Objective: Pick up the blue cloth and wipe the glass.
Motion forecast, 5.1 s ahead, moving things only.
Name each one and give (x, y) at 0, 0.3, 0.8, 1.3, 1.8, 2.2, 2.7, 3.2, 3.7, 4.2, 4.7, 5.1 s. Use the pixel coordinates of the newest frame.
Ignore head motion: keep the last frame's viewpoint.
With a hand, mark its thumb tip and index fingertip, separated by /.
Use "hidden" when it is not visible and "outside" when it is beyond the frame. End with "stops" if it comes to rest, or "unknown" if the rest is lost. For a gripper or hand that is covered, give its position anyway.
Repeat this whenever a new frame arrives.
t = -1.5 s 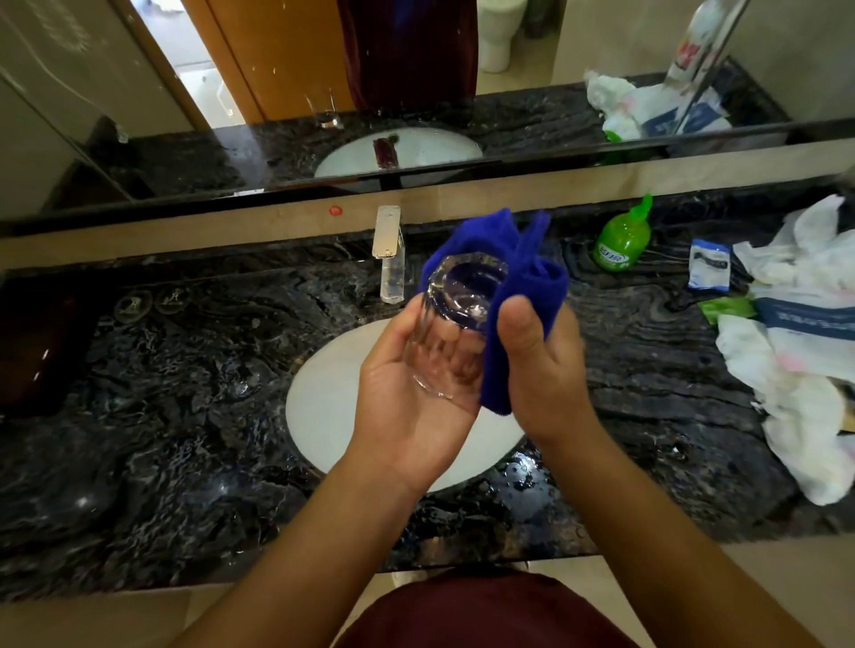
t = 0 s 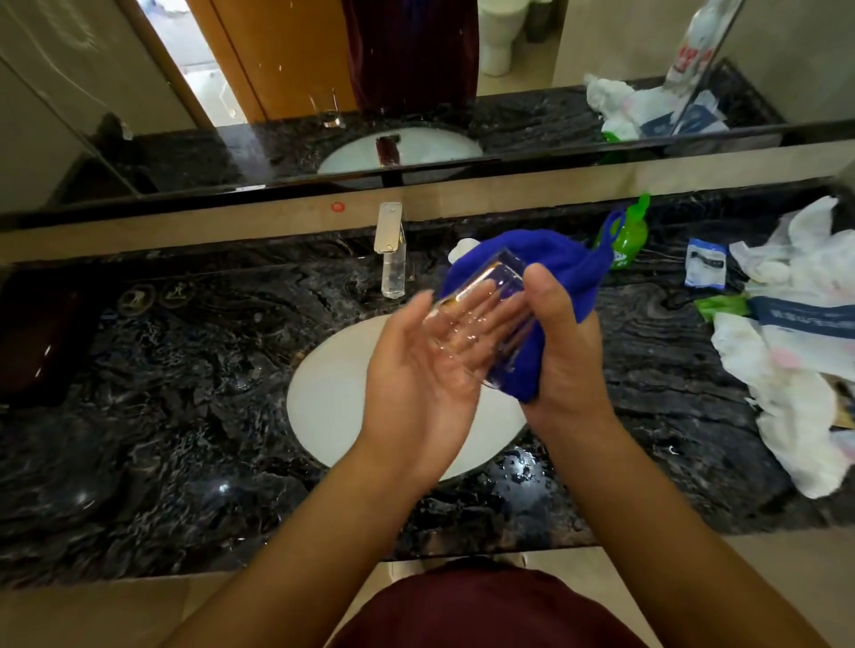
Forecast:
blue cloth: (548, 274) (543, 253) (529, 277) (515, 287) (520, 290) (521, 273) (445, 308) (469, 375) (513, 344) (483, 344) (523, 301) (532, 275)
clear drinking glass: (478, 318) (491, 319) (465, 294) (453, 274) (449, 299) (464, 301) (407, 321) (417, 358) (452, 349) (450, 294) (473, 294) (467, 280)
left hand: (442, 295)/(504, 294) (444, 290)/(508, 294) (425, 283)/(471, 282) (416, 273)/(466, 279) (401, 286)/(451, 293) (416, 288)/(470, 291) (375, 276)/(448, 276) (400, 279)/(446, 311) (401, 277)/(463, 291) (396, 280)/(456, 291) (420, 271)/(468, 273) (418, 259)/(478, 255)
right hand: (522, 269)/(499, 266) (544, 247)/(498, 249) (576, 225)/(497, 239) (467, 283)/(461, 264) (564, 197)/(481, 273) (557, 237)/(521, 249) (479, 301)/(443, 302) (446, 319)/(422, 304) (497, 268)/(430, 296) (459, 295)/(443, 278) (482, 275)/(478, 253) (599, 210)/(494, 201)

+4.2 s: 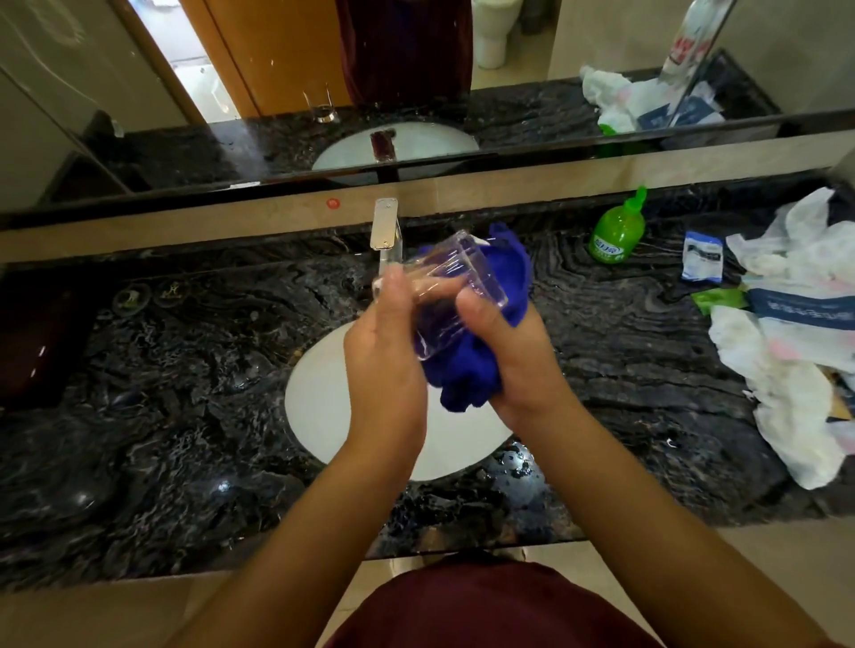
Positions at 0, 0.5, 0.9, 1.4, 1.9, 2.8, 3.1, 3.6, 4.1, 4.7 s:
blue cloth: (481, 341) (521, 297) (529, 271) (478, 297) (453, 380) (444, 314) (469, 313) (468, 294) (510, 325) (484, 390)
clear drinking glass: (448, 291) (470, 291) (464, 277) (439, 263) (436, 259) (443, 323) (446, 342) (440, 323) (450, 321) (455, 301)
left hand: (392, 278)/(453, 289) (417, 268)/(465, 270) (414, 256)/(475, 251) (425, 262)/(466, 252) (414, 260)/(463, 254) (390, 282)/(472, 287) (362, 291)/(482, 307) (348, 267)/(468, 274) (409, 272)/(442, 313) (393, 288)/(403, 298)
right hand: (456, 293)/(440, 275) (480, 272)/(476, 249) (596, 204)/(491, 196) (497, 250)/(466, 242) (430, 340)/(434, 374) (430, 336)/(421, 293) (484, 298)/(466, 280) (465, 311)/(448, 281) (511, 264)/(487, 283) (477, 315)/(466, 299)

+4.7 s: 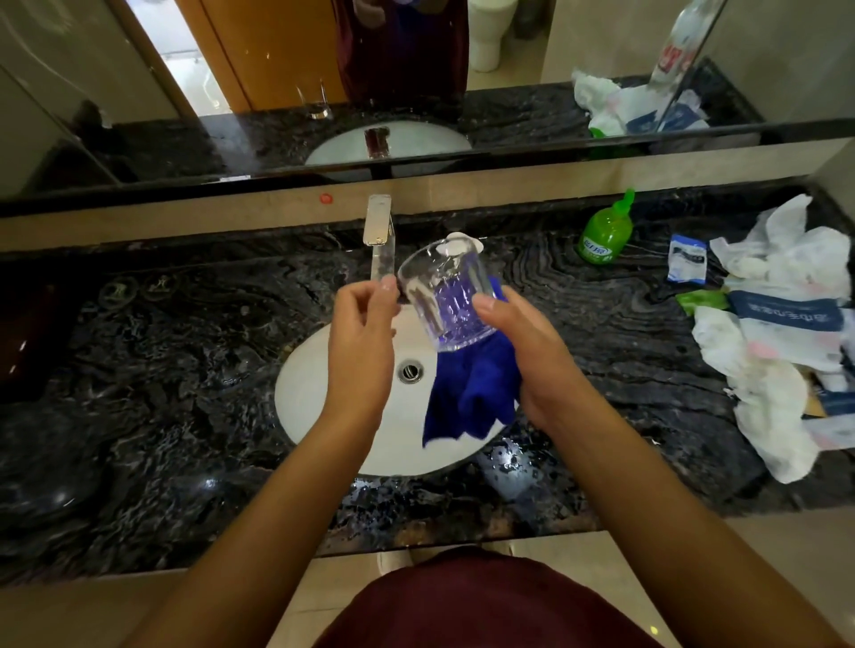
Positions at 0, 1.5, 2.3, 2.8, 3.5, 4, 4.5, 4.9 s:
blue cloth: (474, 381) (541, 261) (443, 330) (415, 335) (435, 319) (412, 311) (425, 337) (465, 343)
clear drinking glass: (448, 294) (429, 361) (405, 352) (392, 336) (429, 325) (400, 326) (427, 337) (451, 333)
left hand: (386, 280)/(396, 291) (385, 319)/(451, 327) (393, 309)/(423, 323) (381, 288)/(405, 315) (404, 288)/(408, 294) (357, 286)/(381, 299) (390, 266)/(424, 308) (409, 274)/(427, 275)
right hand: (469, 307)/(458, 293) (591, 170)/(551, 182) (444, 356)/(442, 290) (456, 365)/(421, 318) (446, 286)/(453, 315) (463, 313)/(458, 267) (444, 345)/(425, 302) (463, 299)/(474, 348)

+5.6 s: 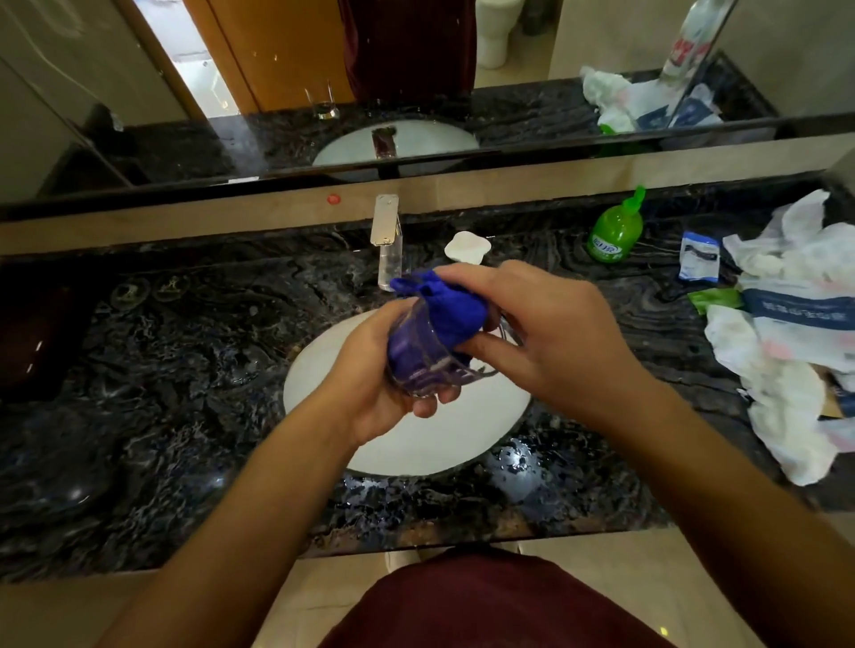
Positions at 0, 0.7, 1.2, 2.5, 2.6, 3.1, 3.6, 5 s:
blue cloth: (438, 321) (461, 322) (457, 325) (430, 311) (436, 321) (420, 337) (427, 289) (431, 322)
clear drinking glass: (434, 345) (445, 346) (451, 326) (417, 304) (425, 314) (428, 345) (427, 306) (418, 323)
left hand: (421, 302)/(466, 332) (432, 295)/(461, 330) (406, 276)/(424, 292) (404, 273)/(437, 298) (413, 274)/(443, 305) (426, 306)/(447, 334) (389, 267)/(411, 289) (404, 286)/(436, 317)
right hand: (458, 333)/(446, 266) (452, 330)/(479, 331) (454, 285)/(508, 341) (502, 305)/(453, 304) (482, 313)/(447, 273) (423, 365)/(403, 304) (447, 257)/(488, 308) (447, 329)/(425, 280)

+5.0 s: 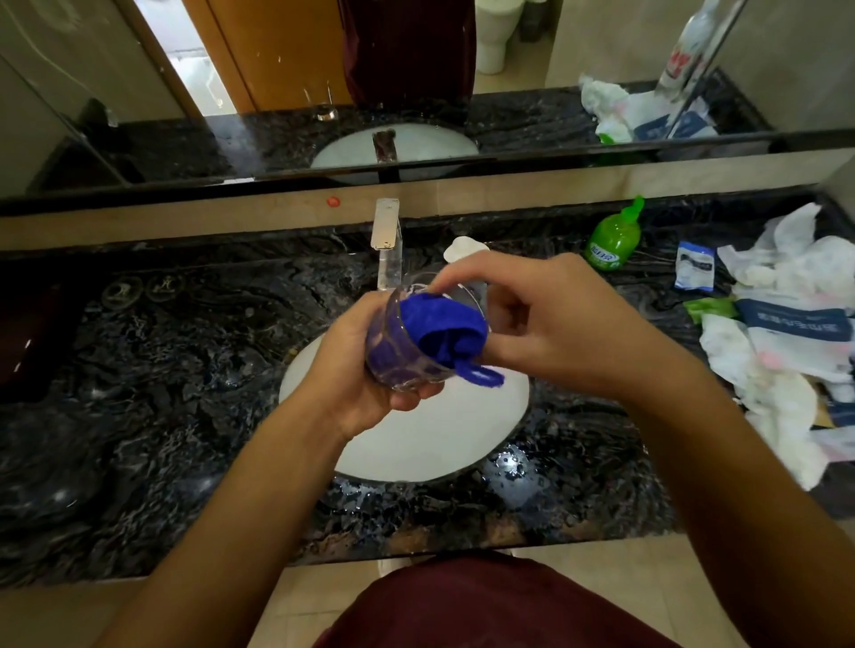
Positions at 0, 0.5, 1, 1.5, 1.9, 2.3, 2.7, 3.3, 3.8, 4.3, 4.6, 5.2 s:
blue cloth: (438, 330) (433, 326) (541, 265) (483, 359) (505, 391) (525, 412) (498, 337) (492, 352) (485, 327) (518, 376) (526, 341) (409, 376)
clear drinking glass: (425, 331) (426, 342) (392, 318) (433, 323) (453, 337) (455, 380) (461, 380) (448, 364) (467, 390) (449, 338) (406, 329) (272, 420)
left hand: (411, 294)/(443, 325) (393, 290)/(423, 321) (355, 291)/(398, 315) (395, 302)/(439, 313) (415, 309)/(425, 287) (471, 329)/(452, 372) (458, 314)/(455, 363) (431, 302)/(439, 340) (455, 310)/(455, 317) (415, 289)/(439, 312) (372, 312)/(393, 317) (255, 427)/(258, 411)
right hand: (455, 338)/(433, 288) (433, 325)/(490, 352) (558, 246)/(549, 241) (429, 379)/(447, 296) (468, 337)/(450, 336) (466, 346)/(446, 359) (480, 306)/(478, 293) (479, 335)/(468, 328) (469, 296)/(471, 298) (491, 314)/(487, 326) (530, 283)/(501, 305) (390, 355)/(377, 349)

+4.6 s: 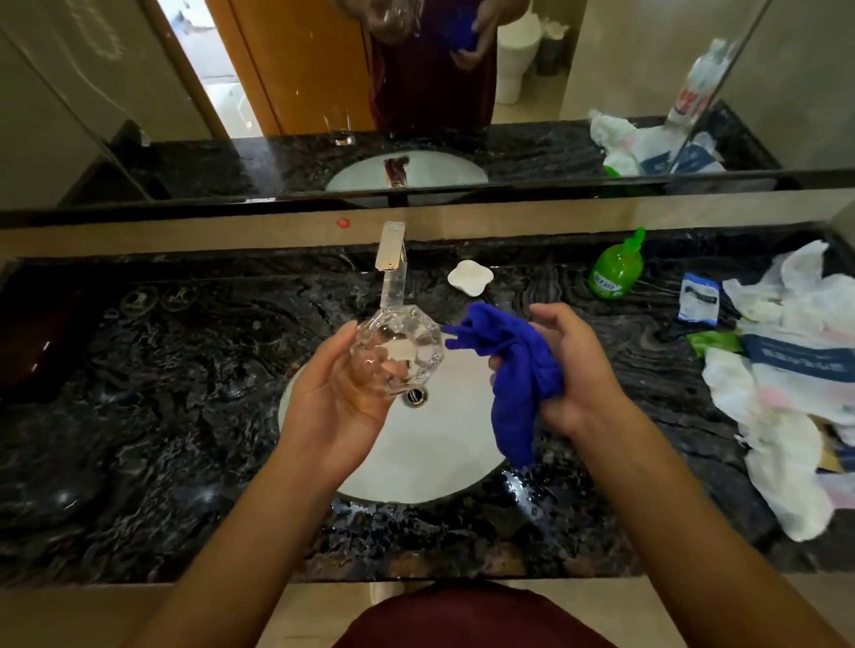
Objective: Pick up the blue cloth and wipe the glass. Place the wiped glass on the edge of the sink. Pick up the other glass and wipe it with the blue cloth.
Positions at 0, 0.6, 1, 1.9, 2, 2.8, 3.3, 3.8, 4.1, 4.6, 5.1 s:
blue cloth: (514, 367) (399, 397) (276, 423) (207, 462) (208, 463) (238, 461) (325, 470) (414, 455) (436, 410) (464, 403) (449, 386)
clear drinking glass: (397, 350) (265, 432) (112, 476) (65, 515) (64, 514) (52, 523) stops
clear drinking glass: (267, 542) (267, 542) (267, 542) (267, 542) (267, 542) (267, 542) (267, 542) (331, 487) (389, 409) (448, 449) (408, 391)
left hand: (363, 332)/(381, 338) (244, 438)/(249, 422) (81, 485)/(90, 476) (68, 518)/(59, 515) (67, 520)/(59, 517) (62, 518)/(56, 515) (260, 578)/(248, 494) (316, 493)/(311, 460) (382, 392)/(391, 409) (450, 426)/(442, 396) (395, 377)/(423, 395)
right hand: (521, 311)/(491, 331) (381, 374)/(369, 368) (261, 401)/(257, 392) (193, 440)/(187, 431) (195, 440)/(188, 431) (225, 438)/(223, 430) (309, 442)/(308, 432) (412, 421)/(400, 408) (442, 388)/(439, 371) (440, 387)/(427, 377) (403, 425)/(453, 324)

